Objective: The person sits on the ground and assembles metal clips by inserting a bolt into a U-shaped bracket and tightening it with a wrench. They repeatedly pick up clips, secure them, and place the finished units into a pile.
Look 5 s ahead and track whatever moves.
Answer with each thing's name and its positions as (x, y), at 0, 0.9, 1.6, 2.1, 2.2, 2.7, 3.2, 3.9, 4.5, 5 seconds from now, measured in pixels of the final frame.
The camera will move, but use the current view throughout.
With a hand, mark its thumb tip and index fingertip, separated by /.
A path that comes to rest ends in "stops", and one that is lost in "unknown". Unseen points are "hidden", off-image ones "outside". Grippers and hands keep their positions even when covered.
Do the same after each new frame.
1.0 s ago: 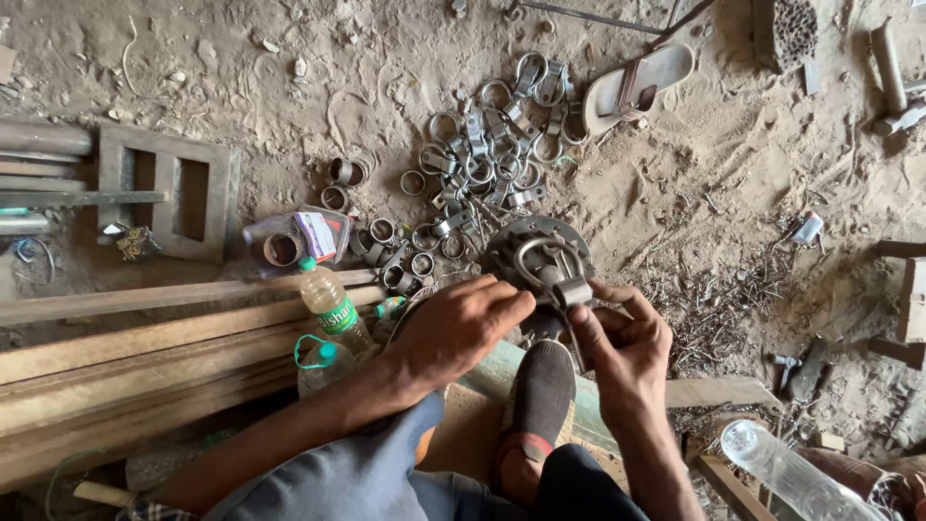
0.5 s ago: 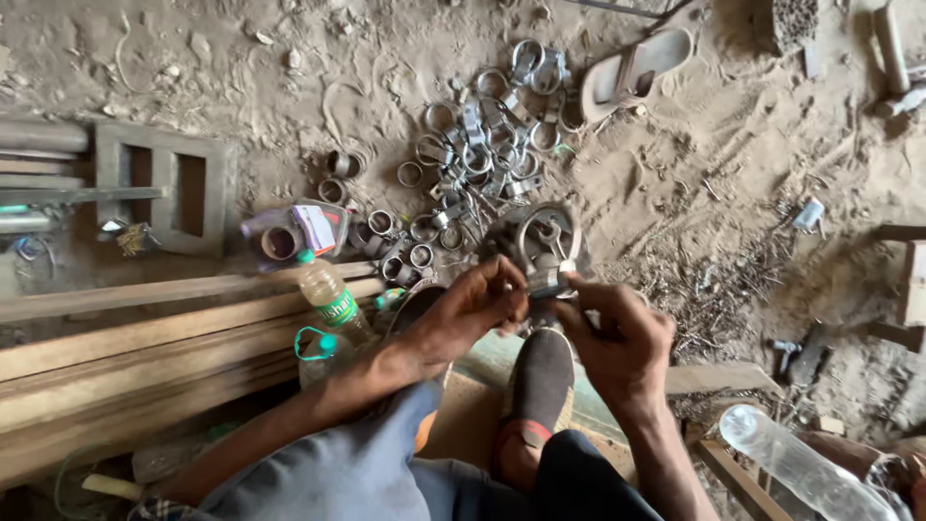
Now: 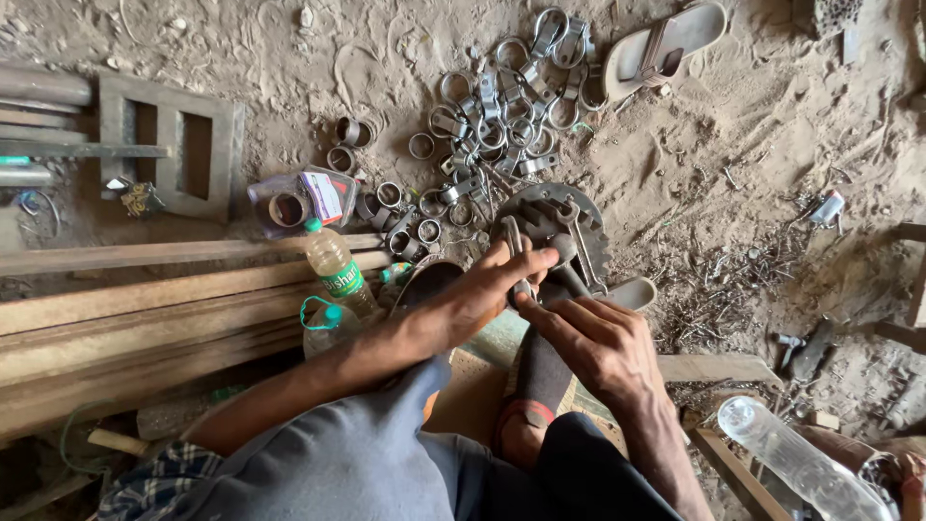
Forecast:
metal ring clip with U-shaped bracket and bolt: (517, 263) (529, 259) (536, 258) (515, 254) (514, 252) (528, 254) (556, 250) (534, 367) (532, 272) (546, 267)
left hand: (549, 249)/(544, 254) (560, 254)/(548, 237) (548, 271)/(540, 223) (545, 282)/(524, 246) (544, 279)/(522, 246) (551, 265)/(537, 226) (557, 280)/(562, 262) (523, 347)/(542, 352) (523, 277)/(550, 284) (552, 301)/(559, 281)
right hand: (546, 327)/(524, 293) (540, 302)/(551, 284) (545, 303)/(562, 289) (533, 307)/(546, 290) (531, 306)/(545, 288) (535, 303)/(558, 270) (578, 279)/(587, 255) (562, 357)/(552, 347) (632, 314)/(607, 283) (570, 305)/(577, 286)

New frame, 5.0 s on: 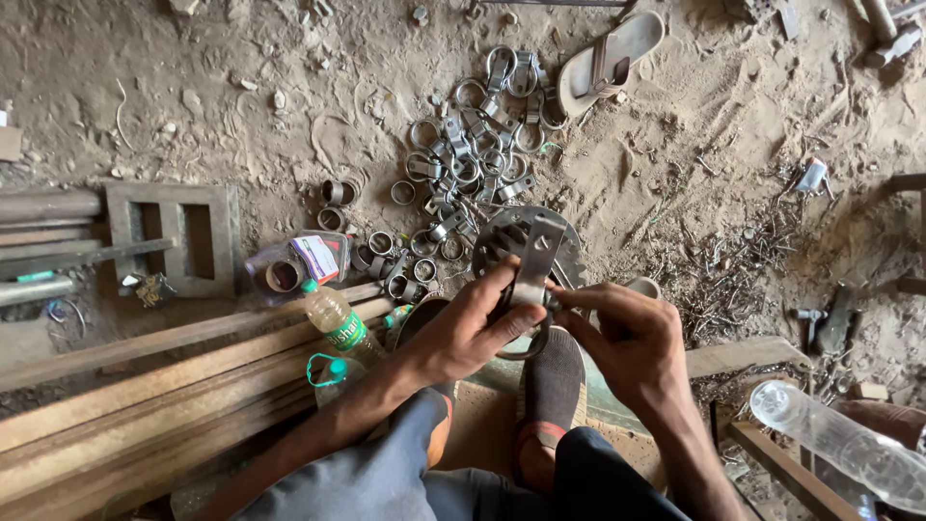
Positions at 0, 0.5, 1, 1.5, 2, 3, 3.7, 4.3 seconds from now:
metal ring clip with U-shaped bracket and bolt: (531, 284) (543, 282) (499, 258) (510, 274) (524, 284) stops
left hand: (539, 315)/(546, 295) (554, 313)/(554, 283) (527, 268)/(533, 264) (522, 311)/(528, 250) (518, 330)/(531, 254) (527, 327)/(538, 249) (533, 327)/(533, 246) (517, 329)/(523, 243)
right hand: (563, 317)/(566, 296) (562, 307)/(562, 305) (606, 301)/(586, 288) (568, 305)/(573, 280) (523, 308)/(524, 288) (531, 306)/(526, 282) (564, 305)/(554, 301) (580, 310)/(562, 312)

